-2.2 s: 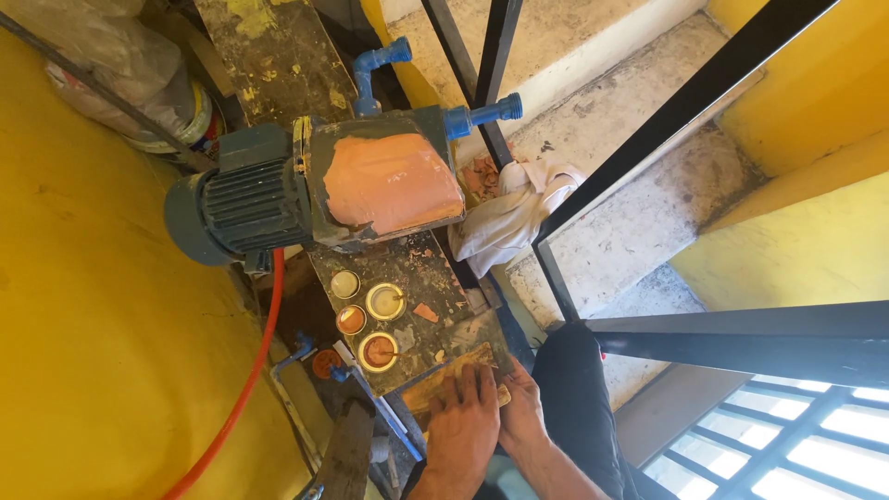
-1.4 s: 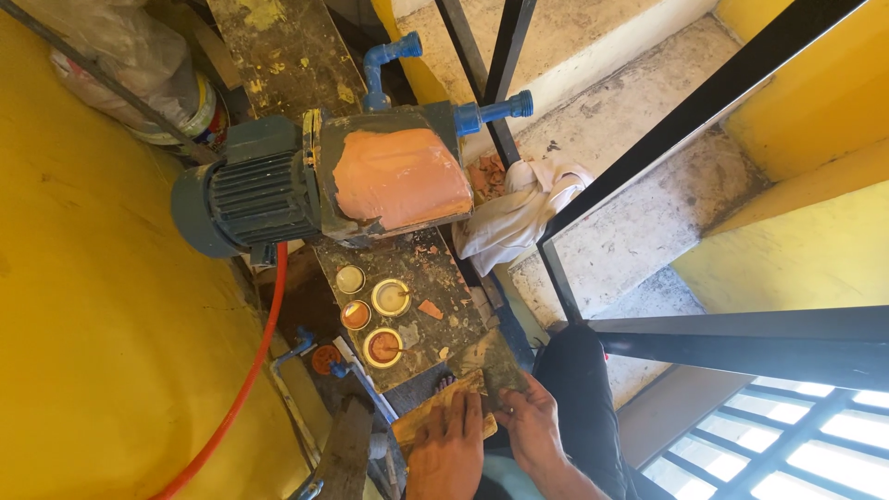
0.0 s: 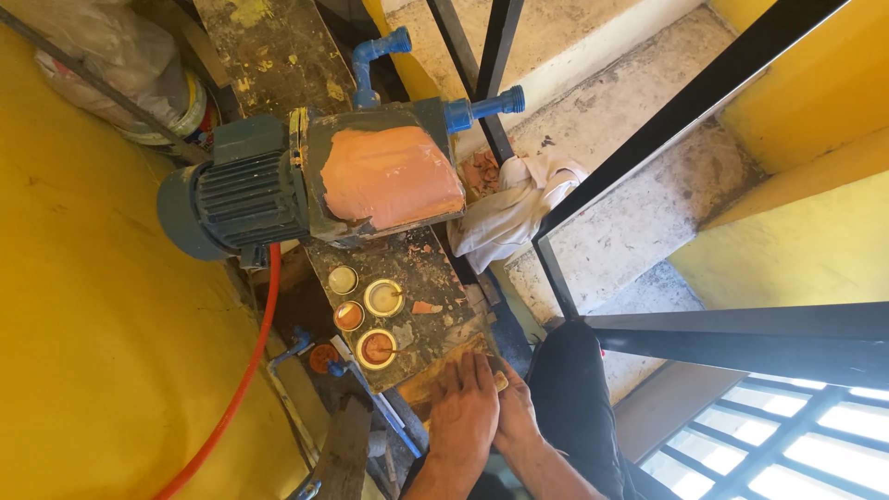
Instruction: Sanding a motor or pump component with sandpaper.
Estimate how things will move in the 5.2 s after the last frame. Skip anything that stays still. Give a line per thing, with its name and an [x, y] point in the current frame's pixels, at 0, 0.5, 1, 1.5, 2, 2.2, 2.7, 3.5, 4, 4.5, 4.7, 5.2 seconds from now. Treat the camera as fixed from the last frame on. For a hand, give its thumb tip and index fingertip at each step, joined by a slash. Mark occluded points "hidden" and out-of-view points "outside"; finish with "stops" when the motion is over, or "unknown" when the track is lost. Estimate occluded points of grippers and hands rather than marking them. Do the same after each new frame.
wide putty scraper with wooden handle: [447, 383] [452, 377] [455, 375] [453, 369] [458, 376] [458, 368] [459, 372] [458, 363] [459, 366] stops
left hand: [483, 390]/[473, 355] [489, 386]/[480, 353] [494, 385]/[481, 354] [491, 379]/[476, 347] [495, 382]/[481, 350] [495, 375]/[481, 343] [493, 380]/[482, 345] [491, 375]/[484, 336] [494, 372]/[483, 337] [498, 380]/[487, 342] [496, 370]/[486, 340] [501, 380]/[491, 348]

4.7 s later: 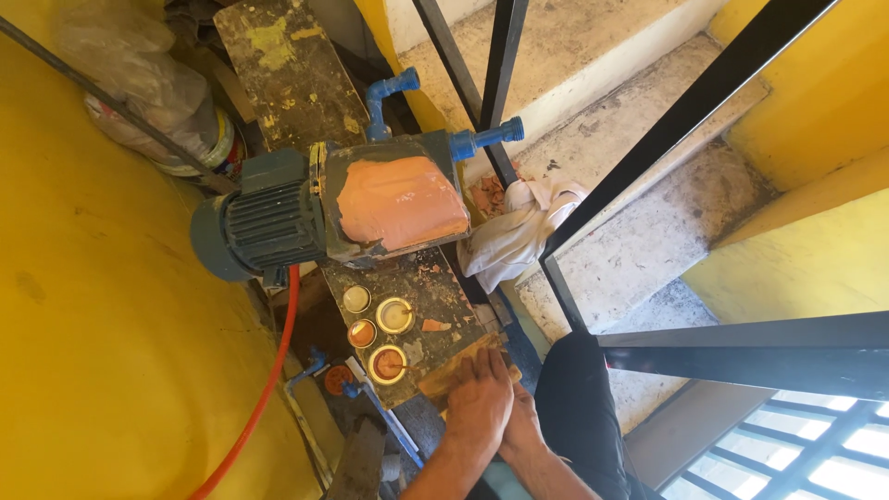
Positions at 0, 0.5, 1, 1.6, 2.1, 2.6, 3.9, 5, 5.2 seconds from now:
dark square of sandpaper: hidden hidden hidden hidden [489, 345] hidden hidden hidden [519, 361]
left hand: [499, 382]/[489, 353] [503, 392]/[493, 361] [507, 403]/[496, 369] [497, 394]/[489, 358] [502, 399]/[491, 363] [504, 394]/[493, 364] [502, 385]/[491, 353] [496, 377]/[489, 343] [503, 392]/[499, 353]
right hand: [495, 379]/[488, 363] [498, 377]/[489, 361] [497, 375]/[485, 366] [498, 378]/[489, 365] [506, 373]/[496, 364] [496, 383]/[488, 369] [500, 375]/[492, 360] [501, 379]/[492, 362] [519, 396]/[517, 370]

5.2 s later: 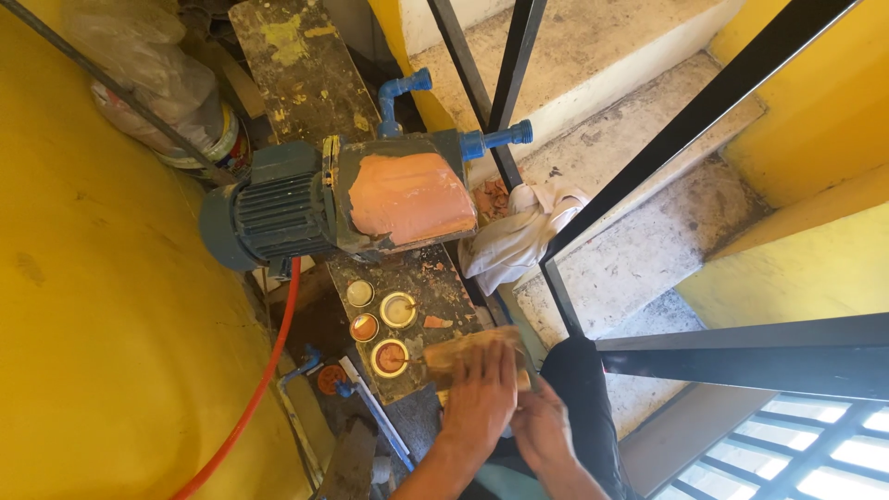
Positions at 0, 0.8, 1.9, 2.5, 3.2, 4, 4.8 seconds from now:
wide putty scraper with wooden handle: [474, 362] [461, 381] [456, 381] [454, 383] [451, 384] [425, 406] [494, 403]
dark square of sandpaper: [518, 356] [553, 376] [528, 358] [499, 350] [485, 349] [519, 324] [540, 329]
left hand: [503, 384]/[500, 346] [474, 411]/[485, 384] [469, 411]/[480, 387] [467, 416]/[479, 390] [467, 417]/[478, 390] [421, 426]/[414, 402] [496, 411]/[475, 396]
right hand: [517, 389]/[516, 365] [595, 422]/[553, 395] [561, 392]/[522, 375] [527, 377]/[492, 362] [500, 376]/[472, 354] [517, 314]/[516, 292] [540, 318]/[538, 299]

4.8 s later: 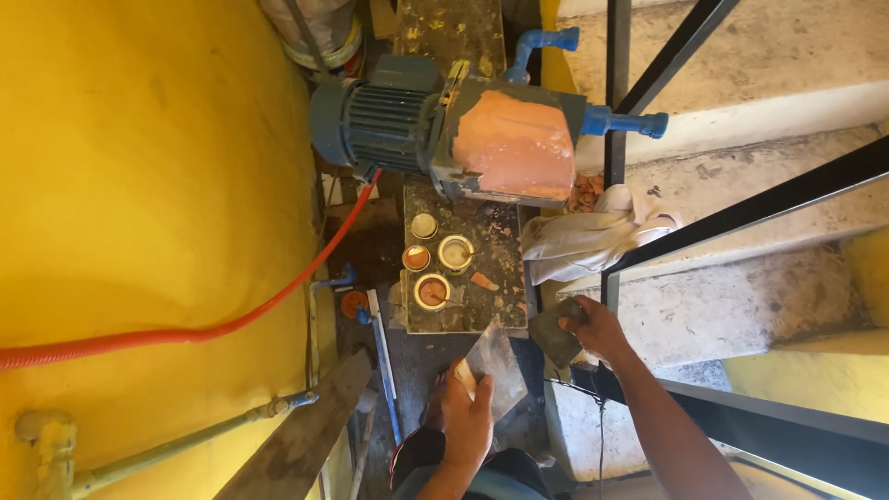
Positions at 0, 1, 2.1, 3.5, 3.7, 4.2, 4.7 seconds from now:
wide putty scraper with wooden handle: [489, 374] [481, 368] [459, 366] [446, 369] [442, 368] [438, 368] [473, 362]
dark square of sandpaper: [558, 332] [577, 344] [519, 355] [504, 347] [503, 348] [497, 345] hidden
left hand: [488, 381]/[473, 359] [484, 387]/[478, 368] [494, 385]/[486, 346] [484, 377]/[470, 347] [482, 373]/[466, 343] [479, 377]/[467, 346] [502, 376]/[498, 342]
right hand: [563, 321]/[568, 304] [587, 355]/[585, 339] [508, 371]/[514, 345] [500, 364]/[502, 343] [498, 365]/[502, 342] [499, 364]/[499, 343] [506, 362]/[497, 339]

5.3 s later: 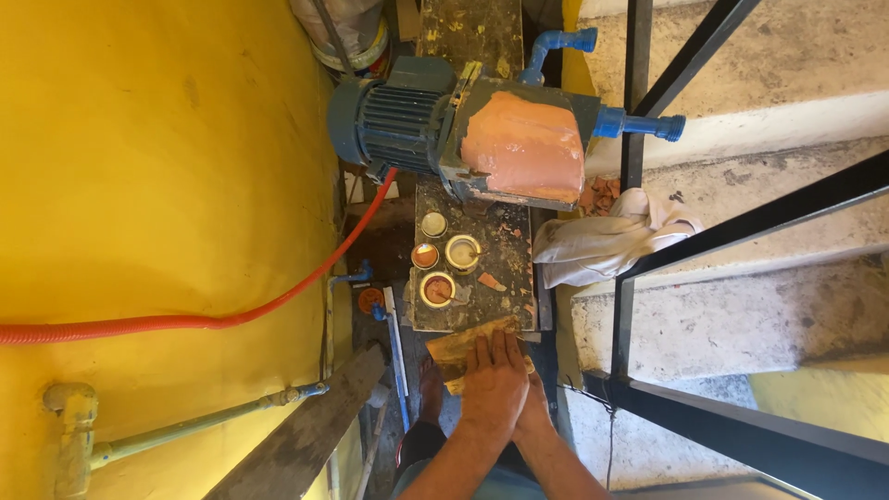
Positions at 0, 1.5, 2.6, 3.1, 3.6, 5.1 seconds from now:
wide putty scraper with wooden handle: [476, 353] [424, 381] [444, 383] [469, 365] [469, 355] [468, 352]
left hand: [512, 366]/[503, 333] [448, 398]/[443, 357] [470, 406]/[465, 363] [499, 386]/[499, 347] [501, 370]/[498, 339] [503, 370]/[498, 339]
right hand: [516, 363]/[500, 341] [515, 374]/[515, 355] [499, 374]/[510, 355] [509, 363]/[495, 348] [505, 358]/[493, 341] [510, 366]/[499, 350]

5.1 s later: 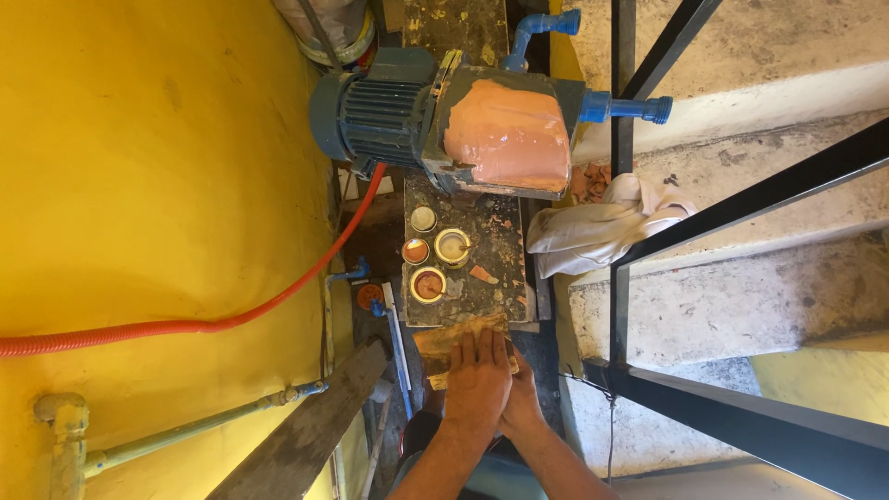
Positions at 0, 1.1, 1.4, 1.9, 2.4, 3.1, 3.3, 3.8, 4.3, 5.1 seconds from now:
wide putty scraper with wooden handle: [463, 349] [465, 350] [461, 344] [463, 342] [445, 389] [462, 389] [463, 389] [478, 397] [490, 404] [475, 396]
dark square of sandpaper: hidden hidden hidden hidden [577, 381] [573, 379] [570, 376] [561, 372] [541, 361] [522, 352]
left hand: [498, 365]/[492, 334] [501, 364]/[495, 332] [501, 360]/[491, 326] [496, 355]/[491, 324] [463, 420]/[477, 382] [482, 426]/[497, 393] [486, 427]/[500, 394] [496, 442]/[513, 410] [503, 455]/[523, 423] [494, 439]/[511, 406]
right hand: [507, 361]/[496, 344] [505, 357]/[497, 339] [489, 361]/[489, 336] [489, 367]/[488, 343] [589, 403]/[593, 381] [600, 412]/[570, 398] [602, 411]/[568, 398] [597, 406]/[557, 394] [566, 398]/[535, 380] [546, 393]/[515, 366]

